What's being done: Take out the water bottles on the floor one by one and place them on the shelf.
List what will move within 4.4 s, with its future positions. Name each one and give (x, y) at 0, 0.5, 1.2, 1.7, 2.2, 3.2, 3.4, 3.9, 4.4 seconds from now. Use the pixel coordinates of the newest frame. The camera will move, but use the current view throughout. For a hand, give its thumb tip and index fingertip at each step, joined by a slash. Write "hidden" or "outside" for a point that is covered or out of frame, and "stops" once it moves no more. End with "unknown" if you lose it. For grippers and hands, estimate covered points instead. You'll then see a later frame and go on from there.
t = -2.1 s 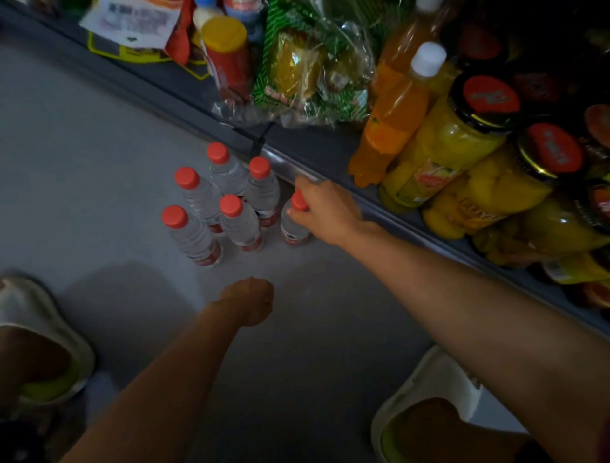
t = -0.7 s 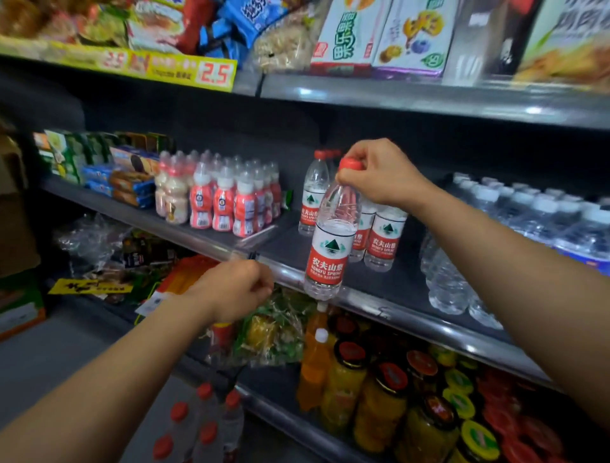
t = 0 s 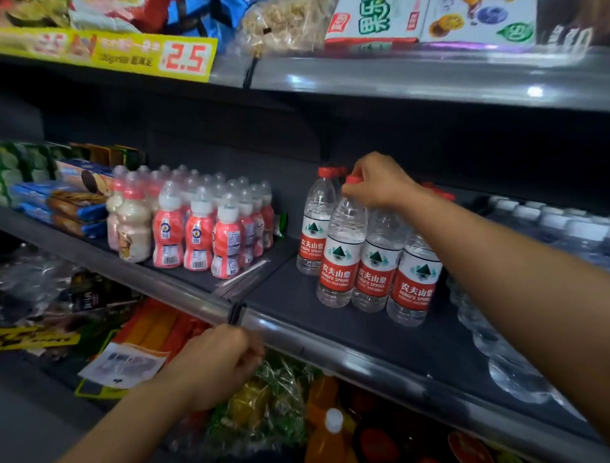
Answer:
red-capped water bottle: outside outside outside outside outside outside (235, 447) (288, 248) (305, 229)
left hand: (263, 354)/(261, 358) (272, 324)/(276, 326) (255, 347)/(256, 351) outside outside outside (175, 433)/(183, 435) (229, 279)/(234, 282) (250, 264)/(254, 268)
right hand: (342, 190)/(350, 191) (337, 190)/(348, 185) (304, 244)/(306, 225) outside outside outside (239, 358)/(239, 358) (288, 176)/(295, 175) (301, 177)/(308, 177)

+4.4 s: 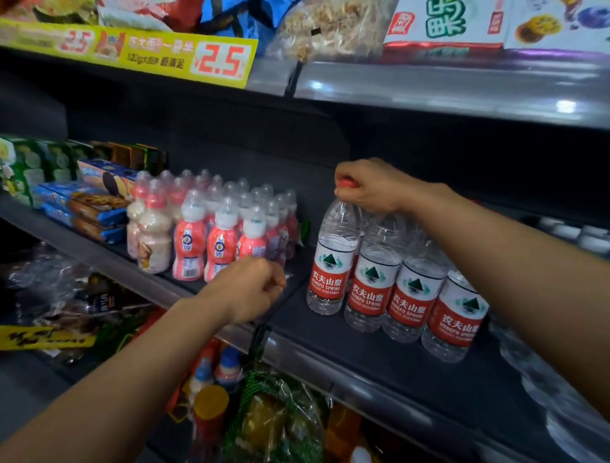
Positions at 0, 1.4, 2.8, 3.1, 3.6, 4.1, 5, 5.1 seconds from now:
red-capped water bottle: outside outside outside outside (441, 451) (491, 303) (472, 310) (471, 308)
left hand: (276, 286)/(281, 290) outside outside outside (353, 426)/(353, 427) (418, 351)/(414, 353) (417, 370)/(419, 373) (420, 370)/(421, 372)
right hand: (336, 193)/(343, 192) outside/(222, 444) outside outside (490, 386)/(480, 354) (541, 239)/(527, 226) (528, 250)/(502, 231) (528, 250)/(504, 224)

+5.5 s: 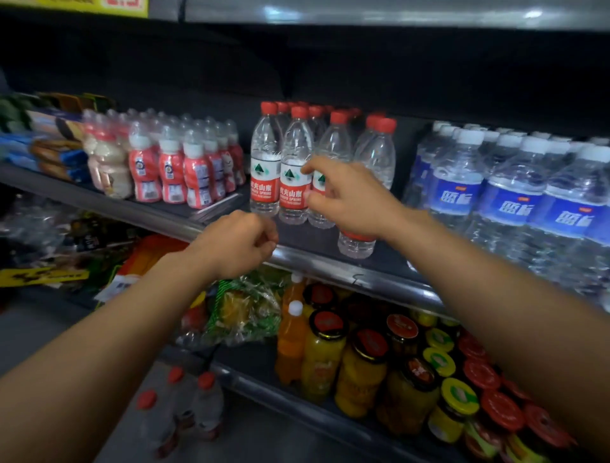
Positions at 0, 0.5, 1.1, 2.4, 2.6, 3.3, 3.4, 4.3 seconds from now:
red-capped water bottle: (208, 406) (208, 406) (201, 404) (281, 209) (308, 158) (329, 184) (328, 184) (320, 181)
left hand: (273, 245)/(275, 245) (189, 413)/(195, 413) outside (238, 225)/(242, 225) (260, 201)/(260, 204) (279, 209)/(282, 209) (277, 211)/(280, 211) (178, 280)/(181, 279)
right hand: (306, 191)/(301, 168) (213, 399)/(215, 387) (190, 399)/(205, 380) (284, 135)/(301, 139) (304, 88)/(316, 92) (325, 123)/(336, 128) (324, 123)/(337, 128) (191, 257)/(194, 251)

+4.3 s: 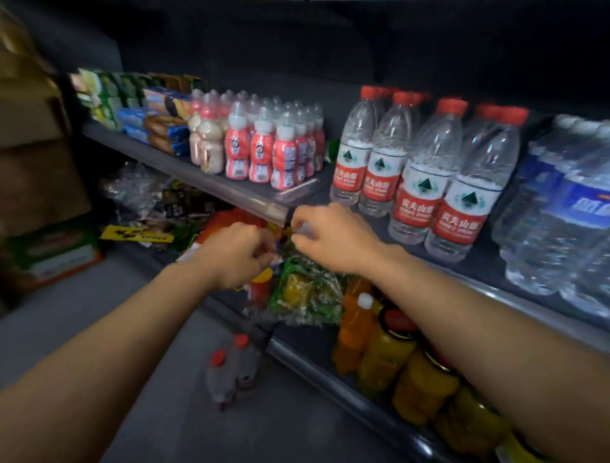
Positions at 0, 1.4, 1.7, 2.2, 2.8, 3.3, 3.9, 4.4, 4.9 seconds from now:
red-capped water bottle: (221, 379) (218, 376) (225, 355) (294, 284) (384, 152) (387, 155) (384, 163) (375, 163) (375, 163)
left hand: (273, 253)/(274, 253) (191, 422)/(194, 423) (190, 378)/(193, 379) (250, 280)/(249, 285) (319, 195)/(321, 199) (319, 191)/(322, 194) (327, 186)/(330, 187) (304, 189)/(307, 191) (216, 315)/(215, 317)
right hand: (291, 233)/(292, 228) (214, 364)/(223, 353) (228, 333)/(231, 324) (298, 232)/(305, 231) (392, 91)/(398, 94) (394, 96)/(402, 102) (382, 106)/(398, 105) (345, 128)/(354, 109) (250, 303)/(258, 291)

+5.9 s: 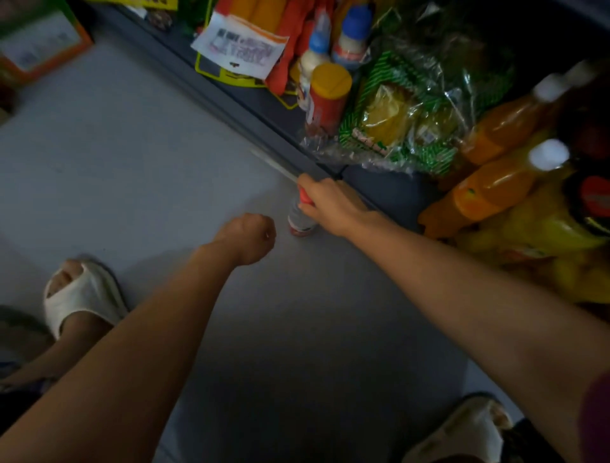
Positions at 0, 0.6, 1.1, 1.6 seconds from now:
red-capped water bottle: (302, 214) (388, 174) hidden hidden
left hand: (271, 237)/(273, 234) (293, 130)/(287, 140) unknown
right hand: (300, 199)/(305, 182) (366, 77)/(406, 59) unknown

